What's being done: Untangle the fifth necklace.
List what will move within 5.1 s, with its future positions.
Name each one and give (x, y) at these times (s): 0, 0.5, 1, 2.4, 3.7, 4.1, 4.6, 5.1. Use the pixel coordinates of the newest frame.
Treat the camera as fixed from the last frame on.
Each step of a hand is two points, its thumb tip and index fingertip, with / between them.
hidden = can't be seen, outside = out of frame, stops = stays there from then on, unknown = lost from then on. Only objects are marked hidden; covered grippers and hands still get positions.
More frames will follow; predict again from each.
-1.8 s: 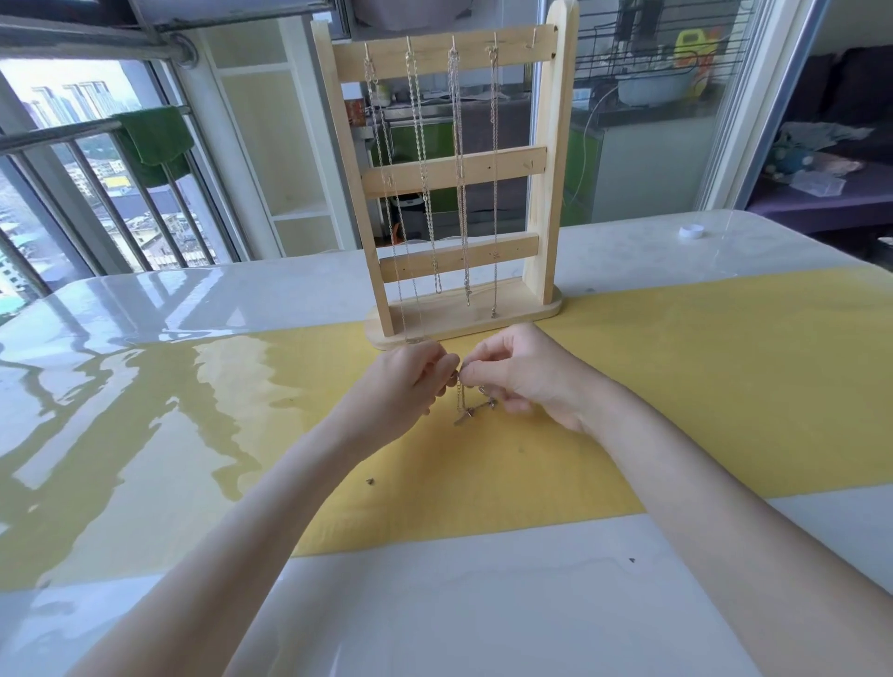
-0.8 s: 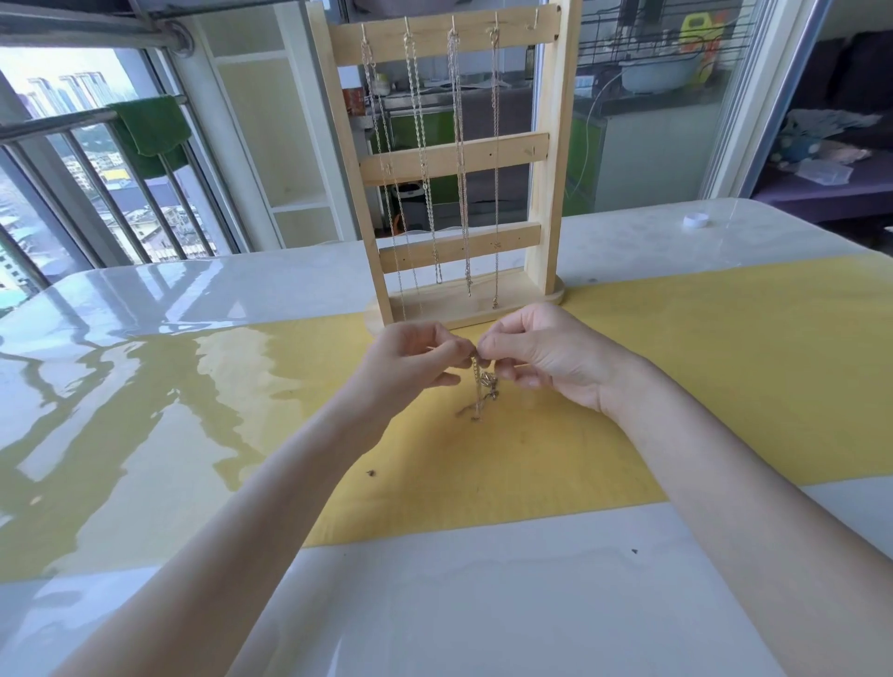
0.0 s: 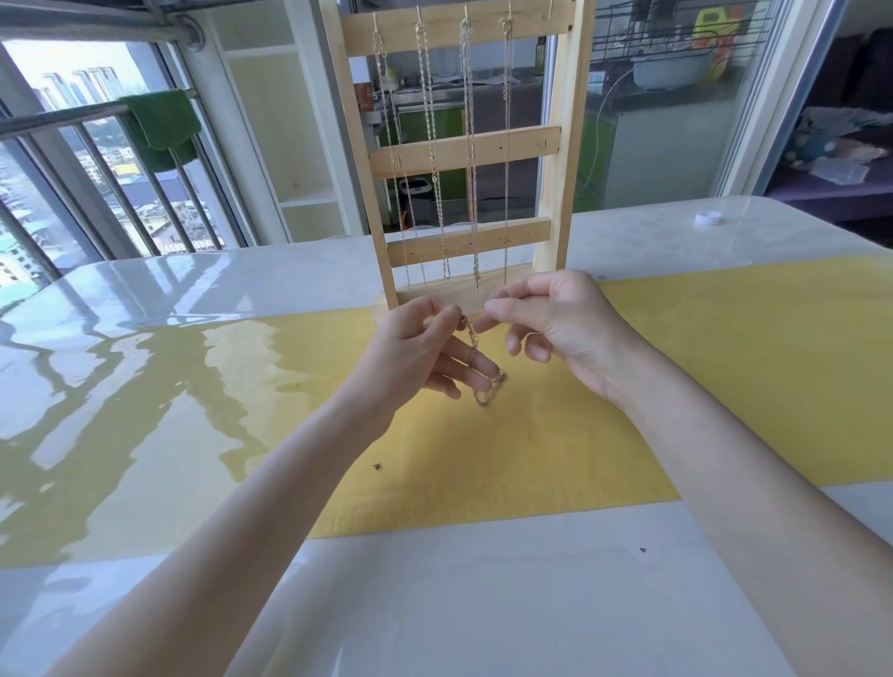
left hand: (458, 305)/(467, 329) (452, 300)/(463, 332) (483, 335)/(485, 346) (480, 332)/(479, 340) (466, 351)/(474, 338) (483, 356)/(492, 355) (478, 354)/(478, 356) (468, 324)/(466, 331)
right hand: (483, 307)/(488, 313) (468, 334)/(468, 331) (473, 323)/(474, 324) (492, 337)/(502, 346) (480, 363)/(484, 367) (484, 355)/(503, 368) (486, 351)/(500, 357) (508, 325)/(527, 327)

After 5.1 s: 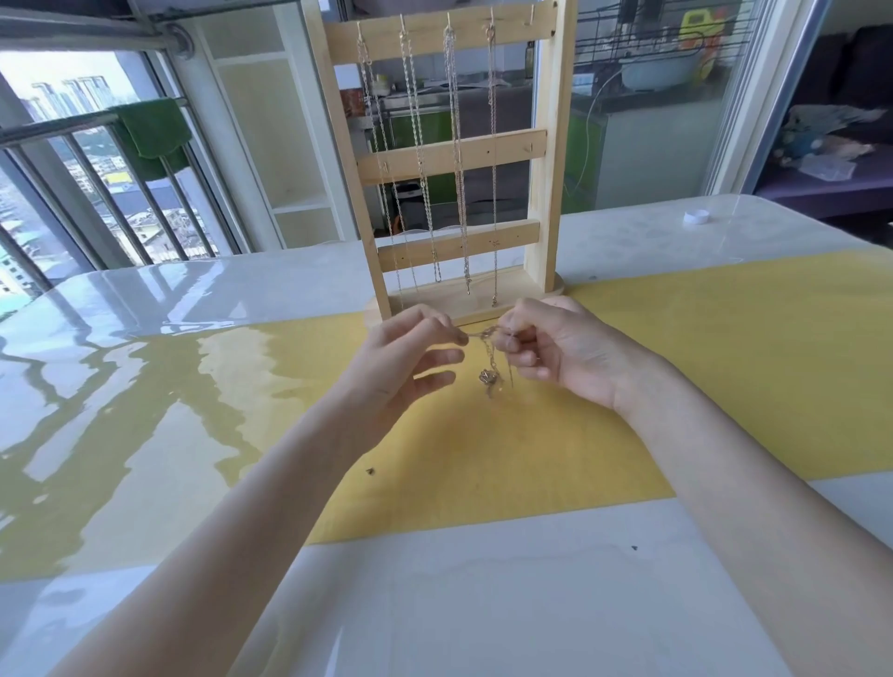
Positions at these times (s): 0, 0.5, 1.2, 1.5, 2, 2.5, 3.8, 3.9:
thin chain necklace with pendant: (490, 371) (483, 376) (484, 377) (479, 375) (479, 378) stops
left hand: (458, 327)/(455, 335) (452, 320)/(438, 317) (467, 330)/(450, 318) (463, 330)/(453, 309) (436, 345)/(453, 341) (458, 333)/(464, 343) (453, 321)/(450, 324) (459, 331)/(447, 321)
right hand: (498, 328)/(516, 330) (485, 311)/(493, 306) (467, 333)/(482, 335) (467, 332)/(489, 327) (467, 330)/(478, 332) (459, 341)/(461, 336) (465, 331)/(467, 338) (464, 333)/(466, 341)

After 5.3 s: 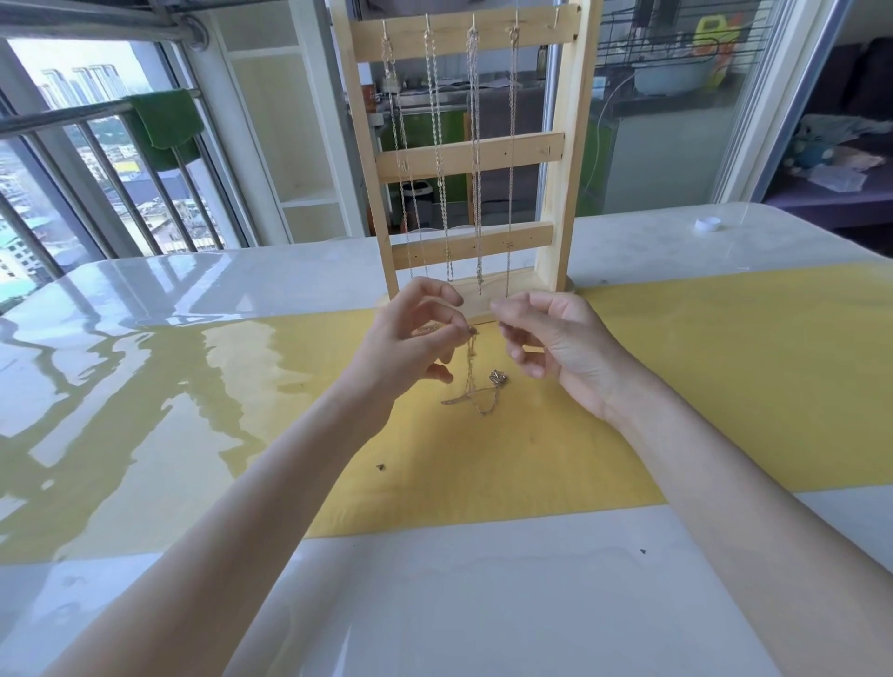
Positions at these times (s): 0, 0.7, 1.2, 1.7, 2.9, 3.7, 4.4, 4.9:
thin chain necklace with pendant: (481, 382) (488, 403) (488, 382) (483, 384) (478, 383) (481, 384) (493, 369) (486, 365)
left hand: (468, 326)/(461, 307) (483, 376)/(476, 353) (470, 345)/(472, 336) (466, 332)/(478, 336) (462, 320)/(462, 328) (451, 328)/(454, 344) (476, 303)/(484, 303) (469, 284)/(469, 301)
right hand: (486, 310)/(491, 322) (484, 377)/(491, 387) (480, 325)/(495, 331) (471, 340)/(477, 350) (473, 314)/(474, 317) (450, 346)/(450, 344) (475, 309)/(472, 326) (470, 300)/(473, 304)

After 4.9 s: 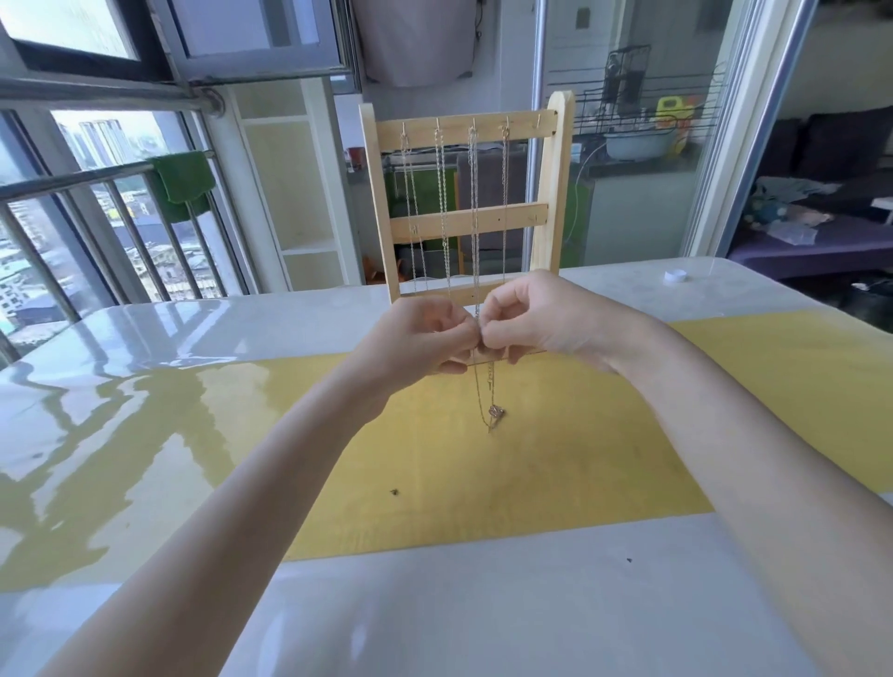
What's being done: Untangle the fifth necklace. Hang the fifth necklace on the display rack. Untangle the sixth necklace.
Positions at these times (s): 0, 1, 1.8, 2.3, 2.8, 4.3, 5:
thin chain necklace with pendant: (490, 398) (468, 337) (547, 440) (538, 439) (527, 459) (519, 452) (517, 450)
left hand: (474, 330)/(473, 343) (450, 324)/(452, 360) (502, 352)/(522, 340) (488, 319)/(488, 317) (487, 383)/(487, 392) (471, 400)/(473, 389) (479, 399)/(476, 406)
right hand: (475, 343)/(479, 346) (534, 276)/(530, 286) (490, 283)/(489, 293) (503, 292)/(501, 312) (488, 393)/(482, 389) (477, 410)/(478, 408) (484, 404)/(467, 396)

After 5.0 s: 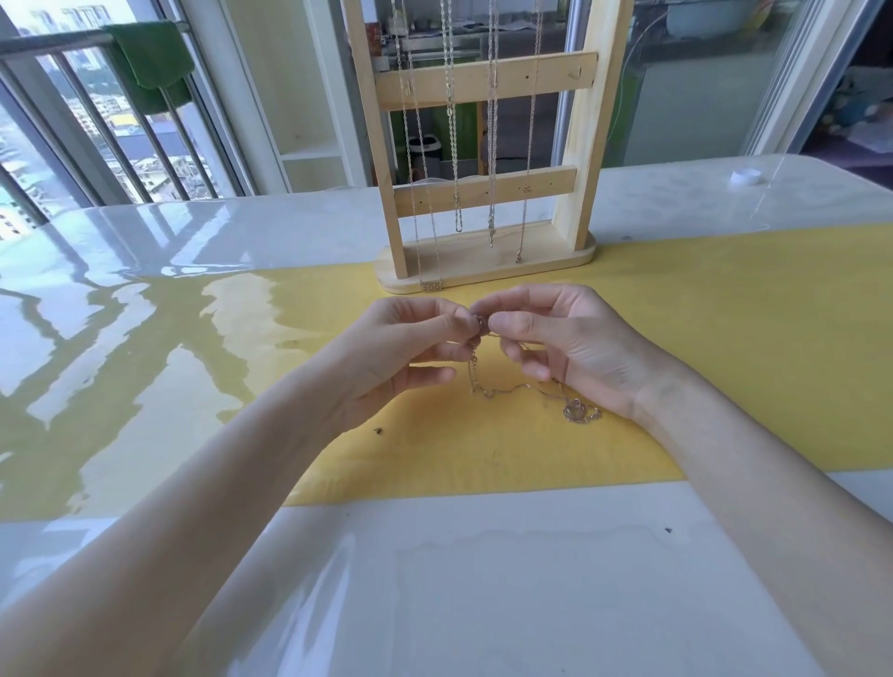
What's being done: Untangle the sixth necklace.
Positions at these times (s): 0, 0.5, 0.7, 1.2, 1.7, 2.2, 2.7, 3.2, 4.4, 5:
left hand: (484, 322)/(480, 331) (483, 319)/(475, 326) (472, 310)/(466, 319) (468, 300)/(462, 308) (482, 321)/(481, 336) (471, 310)/(468, 334) (472, 292)/(474, 320) (490, 337)/(485, 331) (481, 332)/(476, 340) (486, 327)/(486, 338)
right hand: (490, 328)/(470, 318) (485, 335)/(466, 338) (500, 319)/(486, 322) (492, 341)/(480, 341) (502, 331)/(494, 328) (502, 323)/(498, 323) (504, 319)/(501, 322) (526, 293)/(521, 301) (481, 334)/(488, 332) (482, 331)/(487, 333)

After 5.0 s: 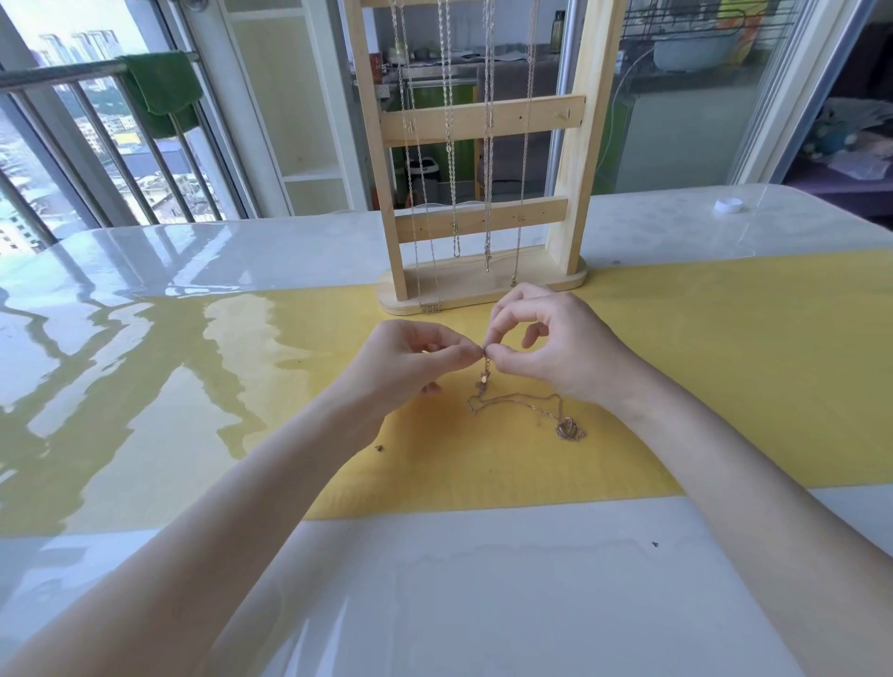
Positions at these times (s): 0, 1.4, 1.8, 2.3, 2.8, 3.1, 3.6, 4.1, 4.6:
thin chain necklace with pendant: (519, 398) (563, 424) (509, 398) (512, 398) (519, 401) (519, 401) (520, 399) (520, 400) (525, 406)
left hand: (483, 348)/(483, 359) (464, 382)/(471, 377) (445, 350)/(445, 341) (455, 343)/(454, 351) (494, 357)/(471, 365) (473, 352)/(461, 351) (496, 353)/(476, 316) (488, 346)/(490, 347) (498, 373)/(493, 372)
right hand: (480, 351)/(484, 354) (472, 370)/(484, 371) (452, 337)/(452, 334) (456, 348)/(464, 348) (473, 361)/(467, 368) (475, 353)/(484, 347) (505, 334)/(518, 303) (502, 338)/(512, 313) (489, 364)/(490, 337)

